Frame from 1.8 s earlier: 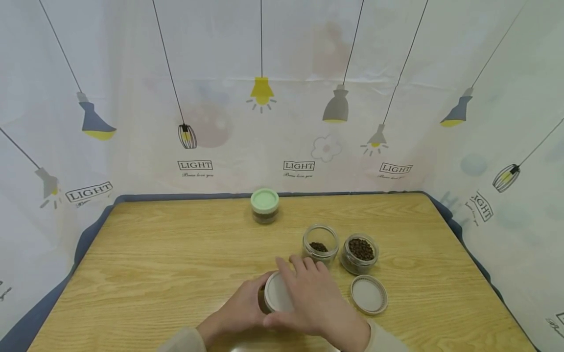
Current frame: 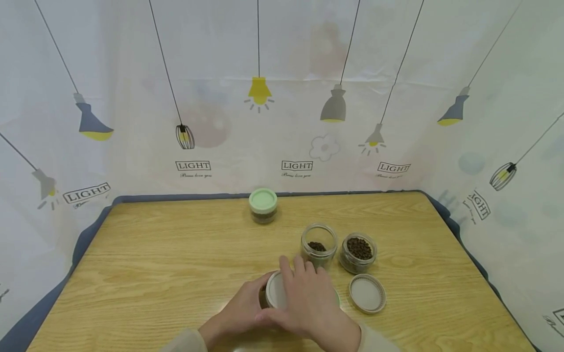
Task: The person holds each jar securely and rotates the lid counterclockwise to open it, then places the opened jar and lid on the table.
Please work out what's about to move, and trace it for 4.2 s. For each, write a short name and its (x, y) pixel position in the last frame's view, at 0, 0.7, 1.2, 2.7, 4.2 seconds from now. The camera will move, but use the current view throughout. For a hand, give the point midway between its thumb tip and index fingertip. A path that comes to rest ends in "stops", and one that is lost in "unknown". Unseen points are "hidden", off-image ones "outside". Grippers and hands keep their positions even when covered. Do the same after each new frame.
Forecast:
short clear jar of coffee beans: (264, 299) (264, 299) (264, 302) (268, 291) (274, 258)
light gray lid: (278, 292) (278, 294) (280, 296) (289, 291) (296, 309)
left hand: (288, 287) (287, 292) (288, 294) (282, 286) (278, 251)
right hand: (271, 280) (275, 287) (276, 292) (282, 284) (288, 306)

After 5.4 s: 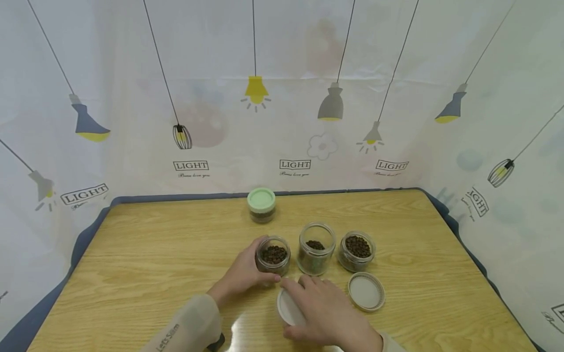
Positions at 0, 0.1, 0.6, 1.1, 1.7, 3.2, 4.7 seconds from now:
light gray lid: (292, 306) (292, 305) (290, 299) (285, 302) (274, 302) (273, 299) (276, 298)
left hand: (276, 251) (274, 252) (257, 255) (249, 257) (248, 259) unknown
right hand: (283, 300) (282, 298) (281, 290) (278, 295) (274, 293) (277, 294) (285, 293)

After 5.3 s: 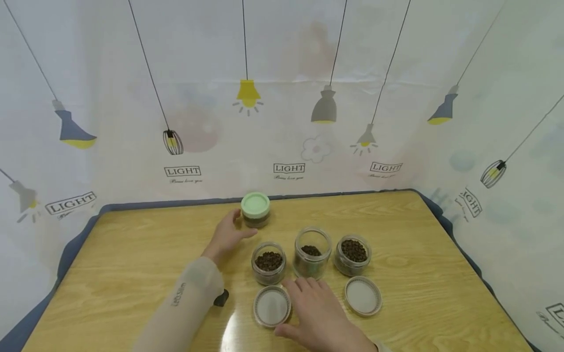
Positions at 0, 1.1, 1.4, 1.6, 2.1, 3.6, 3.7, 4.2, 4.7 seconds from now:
short clear jar of coffee beans: (256, 219) (256, 215) (255, 216) (252, 218) (240, 226) (218, 291) (217, 292) (211, 290) (209, 291)
mint green lid: (255, 204) (256, 203) (256, 205) (253, 205) (241, 213) (218, 278) (217, 279) stops
left hand: (251, 217) (261, 209) (260, 210) (258, 211) (246, 216) (228, 276) (228, 278) (231, 278) (232, 281)
right hand: (280, 301) (281, 298) (281, 298) (281, 299) (279, 302) (228, 278) (227, 276) (218, 273) (222, 275)

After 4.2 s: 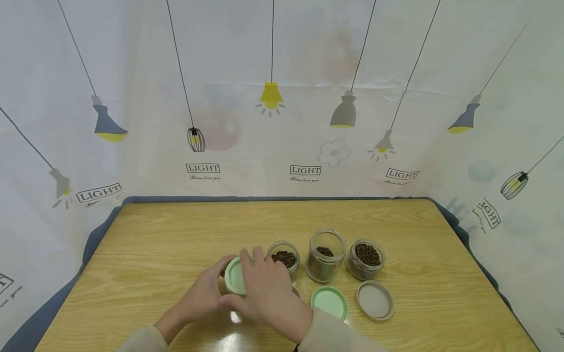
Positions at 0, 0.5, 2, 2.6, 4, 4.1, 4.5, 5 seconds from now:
short clear jar of coffee beans: (230, 284) (228, 284) (230, 291) stops
left hand: (247, 273) (248, 276) (253, 285) stops
right hand: (236, 268) (239, 269) (238, 278) (235, 278) (238, 280) (238, 283) (237, 280) (240, 272)

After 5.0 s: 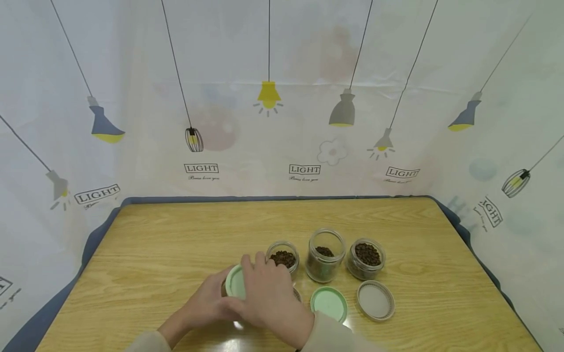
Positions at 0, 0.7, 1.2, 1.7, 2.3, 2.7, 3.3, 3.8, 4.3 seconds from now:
right hand: (238, 273) (237, 287) (235, 272) (236, 273) (236, 284) (232, 279) (238, 278) (236, 286) (236, 290)

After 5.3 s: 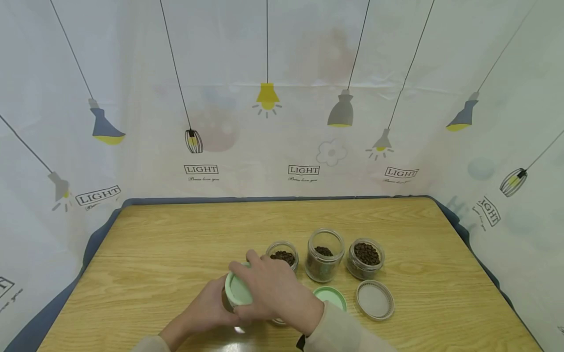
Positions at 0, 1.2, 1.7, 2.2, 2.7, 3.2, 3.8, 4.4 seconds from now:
short clear jar of coffee beans: (228, 299) (227, 278) (232, 266) stops
mint green lid: (239, 288) (253, 290) (252, 302) (251, 310) stops
left hand: (252, 292) (242, 275) (241, 262) (243, 259) (243, 260) (243, 260) (243, 260) (229, 262)
right hand: (236, 283) (245, 282) (244, 295) (243, 304) (243, 305) (245, 305) (244, 302) (249, 298)

